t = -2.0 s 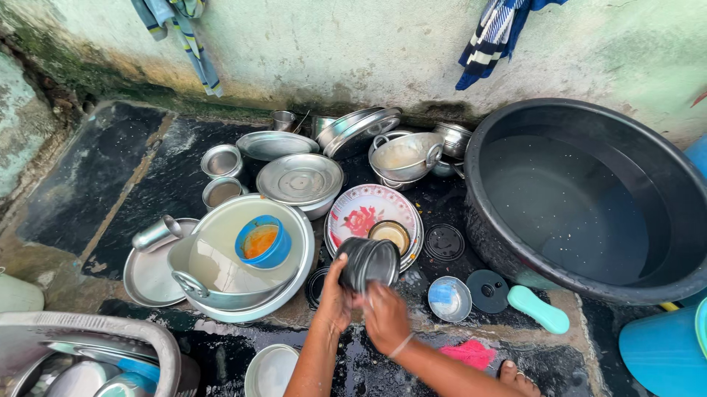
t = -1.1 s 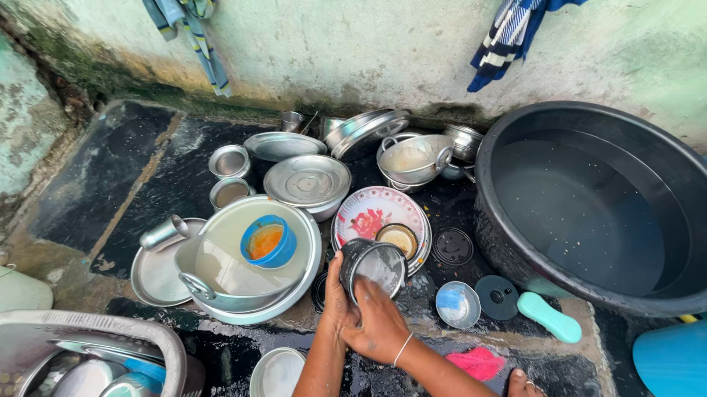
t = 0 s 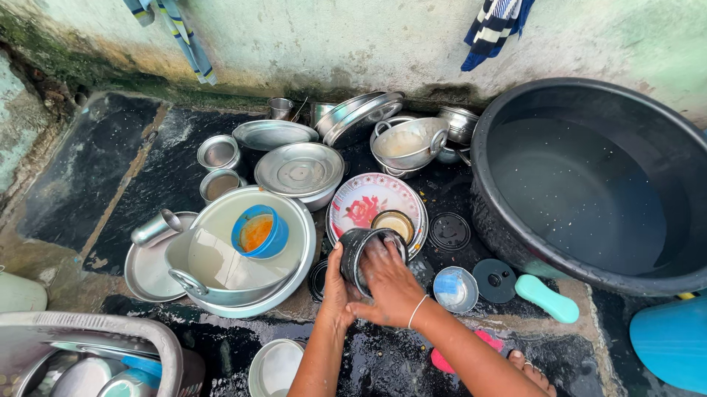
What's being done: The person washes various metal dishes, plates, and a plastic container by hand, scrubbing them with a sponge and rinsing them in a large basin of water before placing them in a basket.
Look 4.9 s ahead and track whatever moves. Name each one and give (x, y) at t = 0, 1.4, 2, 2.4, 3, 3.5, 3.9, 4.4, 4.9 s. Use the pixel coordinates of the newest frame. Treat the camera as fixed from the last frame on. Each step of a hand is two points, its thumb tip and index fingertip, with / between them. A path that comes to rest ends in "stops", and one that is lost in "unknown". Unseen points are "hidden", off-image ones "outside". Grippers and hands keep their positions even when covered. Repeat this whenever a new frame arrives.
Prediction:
round black plastic container: (372, 258) (394, 284) (379, 297) stops
round black plastic lid: (325, 281) (325, 281) (325, 281) (334, 275) (320, 294) (357, 278) (340, 280) (340, 281) (329, 277)
small whitish soapy scrubber: hidden hidden (448, 254) (446, 287) (448, 293) (430, 271) (354, 272) (353, 275) (338, 285)
left hand: (336, 245)/(361, 243) (393, 270)/(394, 264) (370, 297)/(369, 282) (352, 292)/(319, 262) (343, 317)/(336, 271) (365, 278)/(344, 235) (312, 257)/(335, 234) (324, 260)/(352, 241) (330, 253)/(351, 233)
right hand: (352, 309)/(362, 255) (406, 256)/(389, 260) (451, 247)/(445, 244) (436, 294)/(447, 277) (435, 304)/(443, 292) (436, 244)/(428, 249) (343, 272)/(343, 250) (344, 277)/(352, 240) (346, 274)/(352, 238)

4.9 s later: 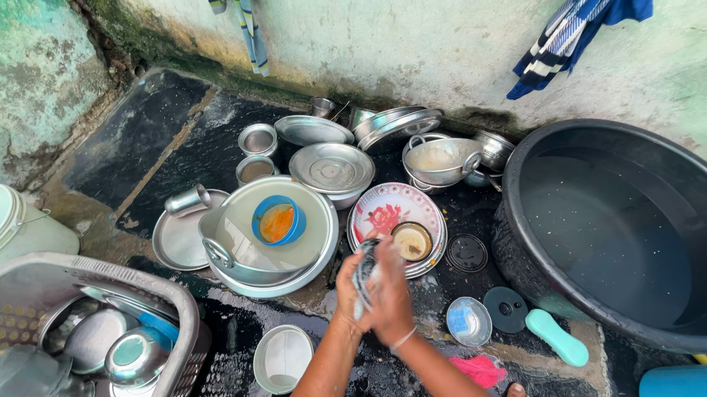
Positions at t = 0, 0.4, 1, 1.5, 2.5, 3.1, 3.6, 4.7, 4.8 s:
round black plastic lid: (366, 272) (406, 285) (404, 284) (402, 283) (397, 268) (408, 269) (410, 278) (383, 241) (367, 253)
small whitish soapy scrubber: (363, 285) (417, 257) (395, 273) hidden hidden hidden hidden (397, 271) (380, 288)
left hand: (360, 252)/(382, 237) (418, 310)/(421, 297) (407, 299)/(411, 292) (407, 294)/(411, 289) (381, 263)/(397, 260) (379, 262)/(401, 260) (407, 295)/(408, 283) (374, 255)/(347, 236) (367, 252)/(358, 240)
right hand: (375, 274)/(383, 242) (409, 253)/(406, 252) (388, 264)/(391, 267) (391, 258)/(395, 263) (387, 259)/(382, 236) (379, 259)/(375, 236) (381, 261)/(371, 254) (392, 265)/(390, 267) (377, 277)/(387, 273)

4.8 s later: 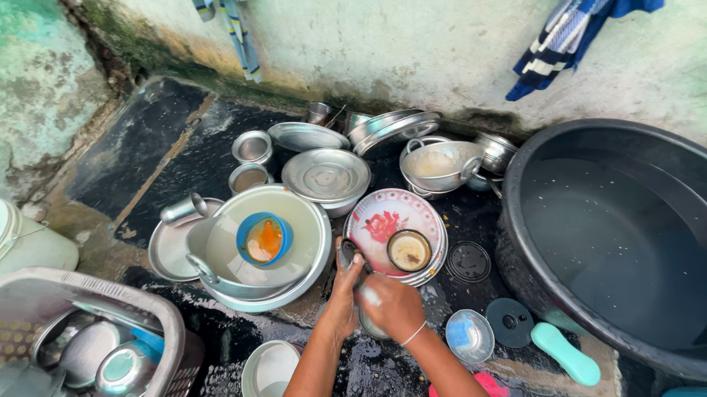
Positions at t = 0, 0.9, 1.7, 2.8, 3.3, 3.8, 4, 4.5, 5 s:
round black plastic lid: (352, 260) (391, 297) (405, 293) (398, 291) (401, 298) (400, 303) (400, 313) (388, 304) (392, 300)
small whitish soapy scrubber: (370, 294) hidden hidden (412, 255) (413, 259) (401, 268) (396, 271) (382, 281) (390, 269)
left hand: (357, 257)/(350, 243) (366, 265)/(387, 257) (396, 302)/(398, 293) (395, 310)/(397, 300) (400, 313)/(404, 301) (401, 317)/(404, 300) (396, 315)/(406, 297) (394, 312)/(399, 305) (397, 312)/(405, 302)
right hand: (367, 283)/(377, 279) (380, 254)/(383, 225) (366, 287)/(360, 287) (406, 248)/(400, 255) (413, 244)/(407, 259) (409, 248)/(408, 270) (385, 269)/(388, 279) (386, 260)/(390, 274) (398, 257)/(394, 263)

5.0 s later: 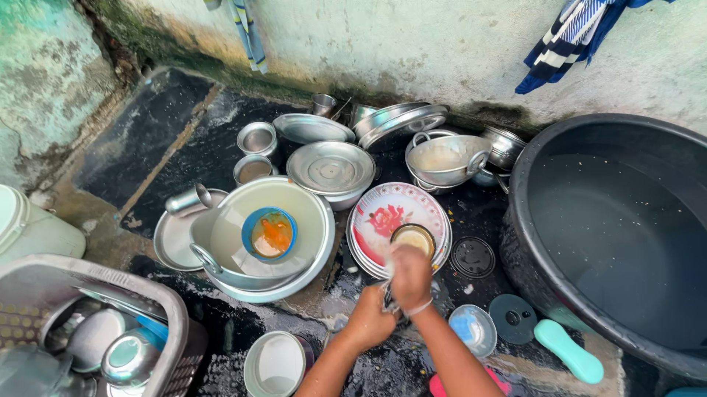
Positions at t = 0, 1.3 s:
round black plastic lid: (391, 296) (394, 276)
left hand: (397, 308)/(404, 297) (395, 291)/(397, 253)

